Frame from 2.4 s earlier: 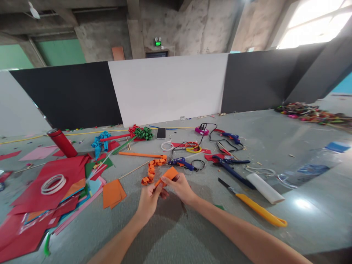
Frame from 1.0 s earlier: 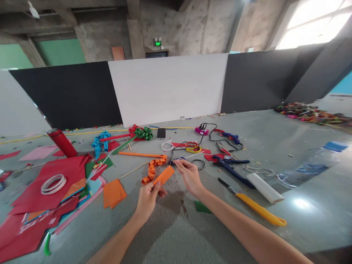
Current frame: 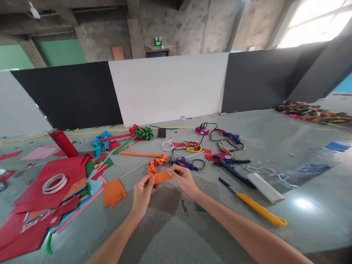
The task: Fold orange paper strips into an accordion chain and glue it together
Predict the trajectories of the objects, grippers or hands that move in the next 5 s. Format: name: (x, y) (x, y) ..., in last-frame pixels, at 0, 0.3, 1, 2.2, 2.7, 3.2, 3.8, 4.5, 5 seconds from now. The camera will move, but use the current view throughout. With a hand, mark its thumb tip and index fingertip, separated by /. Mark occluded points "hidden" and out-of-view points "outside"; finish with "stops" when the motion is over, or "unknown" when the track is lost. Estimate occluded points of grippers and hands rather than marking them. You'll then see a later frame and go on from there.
orange paper strip: (161, 177) (162, 180) (162, 182) (164, 176) (164, 177) (151, 168) stops
blue hot glue gun: (182, 161) (182, 161) (182, 161) (182, 161) (182, 161) (182, 161) (181, 161) (182, 158) (185, 152)
left hand: (155, 176)/(158, 182) (156, 178)/(158, 183) (157, 178)/(161, 185) (162, 181)/(164, 187) (163, 183)/(167, 188) (151, 176)/(155, 179) (149, 175)/(150, 180) stops
right hand: (169, 170)/(171, 177) (165, 177)/(164, 178) (164, 177)/(162, 181) (171, 167)/(171, 171) (170, 168)/(174, 178) (185, 155)/(185, 157) (180, 165)/(185, 163) (182, 161)/(187, 160) (184, 158)/(190, 153)

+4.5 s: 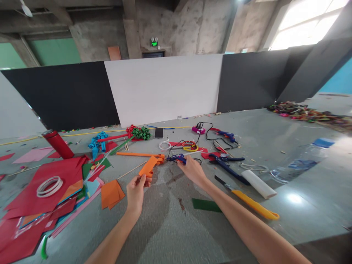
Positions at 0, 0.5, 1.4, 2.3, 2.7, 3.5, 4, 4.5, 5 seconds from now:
orange paper strip: (149, 166) (149, 168) (153, 169) (154, 175) (154, 176) (154, 174) (154, 173) (153, 173) (155, 170)
blue hot glue gun: (179, 157) (182, 151) (177, 152) (164, 164) (164, 163) (167, 160) (170, 157) (172, 155) (176, 152)
left hand: (146, 174)/(148, 179) (146, 175)/(148, 179) (149, 176)/(151, 180) (154, 179)/(156, 182) stops
right hand: (179, 161)/(184, 159) (181, 157)/(187, 152) (176, 159)/(179, 157) (168, 170)/(168, 163) (169, 170)/(168, 162) (172, 167)/(169, 159) (175, 164)/(172, 156) (177, 162)/(175, 154) (178, 158)/(180, 153)

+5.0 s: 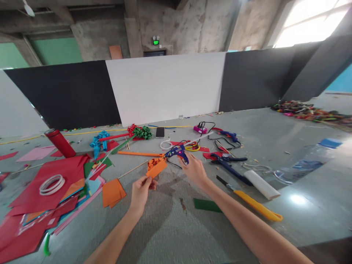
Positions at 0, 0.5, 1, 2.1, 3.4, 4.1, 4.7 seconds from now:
orange paper strip: (156, 169) (153, 170) (153, 170) (153, 170) (149, 169) (154, 167) (163, 171)
blue hot glue gun: (178, 151) (181, 151) (179, 152) (179, 153) (179, 151) (177, 161) (181, 159)
left hand: (153, 177)/(155, 182) (151, 177)/(152, 182) (150, 177)/(151, 182) (151, 177)/(151, 183) (148, 176)/(148, 181) (150, 175)/(152, 180) (158, 179)/(161, 184)
right hand: (180, 157)/(181, 153) (179, 159)/(184, 156) (180, 160)/(182, 156) (180, 161)/(181, 153) (181, 158)/(182, 152) (171, 166)/(172, 160) (170, 168)/(169, 178)

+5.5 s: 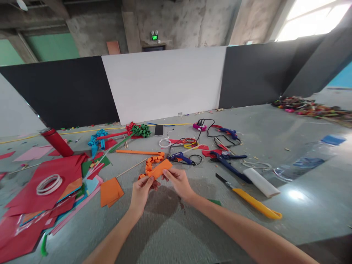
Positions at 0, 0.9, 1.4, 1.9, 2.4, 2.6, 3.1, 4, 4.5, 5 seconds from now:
left hand: (154, 177)/(158, 182) (155, 178)/(155, 181) (157, 180)/(157, 185) (161, 184)/(161, 178) (160, 182)/(161, 179) (160, 182)/(161, 180) (159, 182)/(162, 183) (159, 182)/(161, 186) (158, 181)/(159, 184) (156, 180)/(159, 182)
right hand: (165, 170)/(164, 180) (160, 176)/(159, 175) (161, 175)/(157, 171) (161, 176)/(157, 175) (160, 175)/(160, 180) (160, 175)/(161, 181) (160, 174)/(161, 182) (160, 173)/(161, 180) (163, 171)/(164, 177) (165, 169)/(167, 176)

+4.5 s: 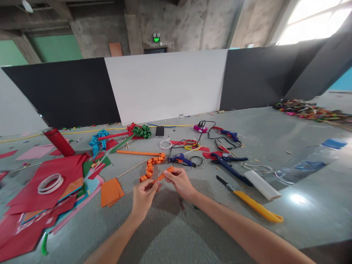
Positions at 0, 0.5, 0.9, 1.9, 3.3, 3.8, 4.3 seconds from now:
right hand: (164, 172)/(165, 178) (166, 170)/(168, 177) (166, 171)/(166, 177) (161, 176)/(160, 180) (164, 170)/(166, 178) (166, 168)/(165, 175) (169, 166)/(167, 170)

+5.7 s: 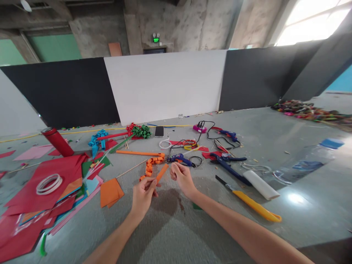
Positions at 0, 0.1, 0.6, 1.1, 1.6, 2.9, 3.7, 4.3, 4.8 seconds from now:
left hand: (156, 180)/(158, 182) (156, 180)/(158, 182) (155, 179)/(157, 182) (156, 179)/(157, 182) (155, 179)/(156, 183) (152, 177)/(153, 180) (157, 180)/(158, 182) (156, 179)/(157, 182) (150, 176)/(151, 179)
right hand: (172, 163)/(176, 174) (172, 162)/(175, 173) (168, 165)/(168, 167) (169, 164)/(169, 173) (167, 168)/(168, 169) (167, 167)/(167, 172) (169, 165)/(168, 169) (169, 164)/(168, 169) (166, 169)/(165, 171)

